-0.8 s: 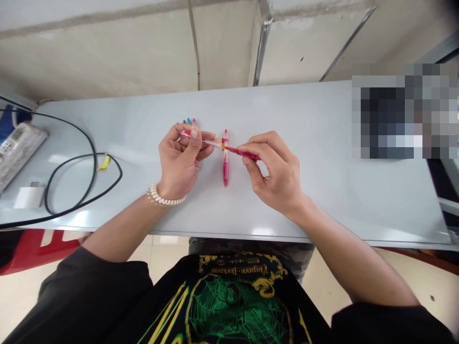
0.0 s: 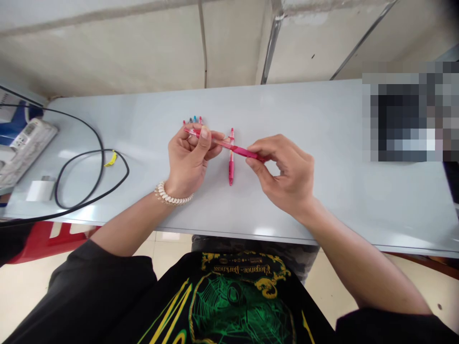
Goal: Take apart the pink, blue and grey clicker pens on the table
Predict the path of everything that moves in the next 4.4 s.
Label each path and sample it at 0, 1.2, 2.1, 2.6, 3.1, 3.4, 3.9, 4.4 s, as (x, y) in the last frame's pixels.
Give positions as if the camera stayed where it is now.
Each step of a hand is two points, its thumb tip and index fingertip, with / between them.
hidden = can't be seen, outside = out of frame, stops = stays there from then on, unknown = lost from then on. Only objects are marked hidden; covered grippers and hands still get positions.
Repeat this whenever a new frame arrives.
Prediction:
pink clicker pen: (227, 145) (224, 154) (158, 141) (180, 148) (178, 129) stops
pink clicker pen: (232, 158) (232, 158) (232, 158) (230, 157) (237, 158) (231, 166) (223, 145) (221, 144)
left hand: (211, 125)/(208, 135) (212, 128)/(211, 138) (125, 83)/(149, 114) (186, 127)/(168, 117) (191, 117)/(184, 115) (235, 146)/(241, 156) (216, 133)/(211, 132) (213, 128)/(212, 136)
right hand: (250, 157)/(248, 151) (236, 167)/(233, 170) (237, 166)/(237, 169) (242, 171)/(228, 171) (243, 173)/(224, 171) (244, 185)/(227, 189) (242, 155)/(234, 158) (244, 161)/(235, 153)

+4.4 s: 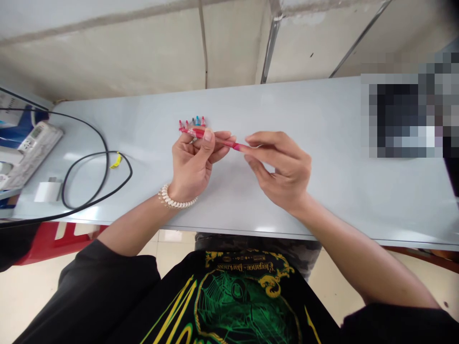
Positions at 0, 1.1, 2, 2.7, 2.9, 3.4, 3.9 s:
left hand: (216, 127)/(215, 135) (222, 129)/(220, 138) (226, 132)/(221, 140) (220, 129)/(218, 138) (221, 129)/(219, 137) (221, 129)/(220, 138) (221, 133)/(219, 139)
right hand: (246, 158)/(237, 150) (244, 158)/(239, 139) (254, 157)/(239, 145) (255, 155)/(248, 142) (254, 155)/(246, 148) (249, 159)/(241, 150) (245, 155)/(239, 159)

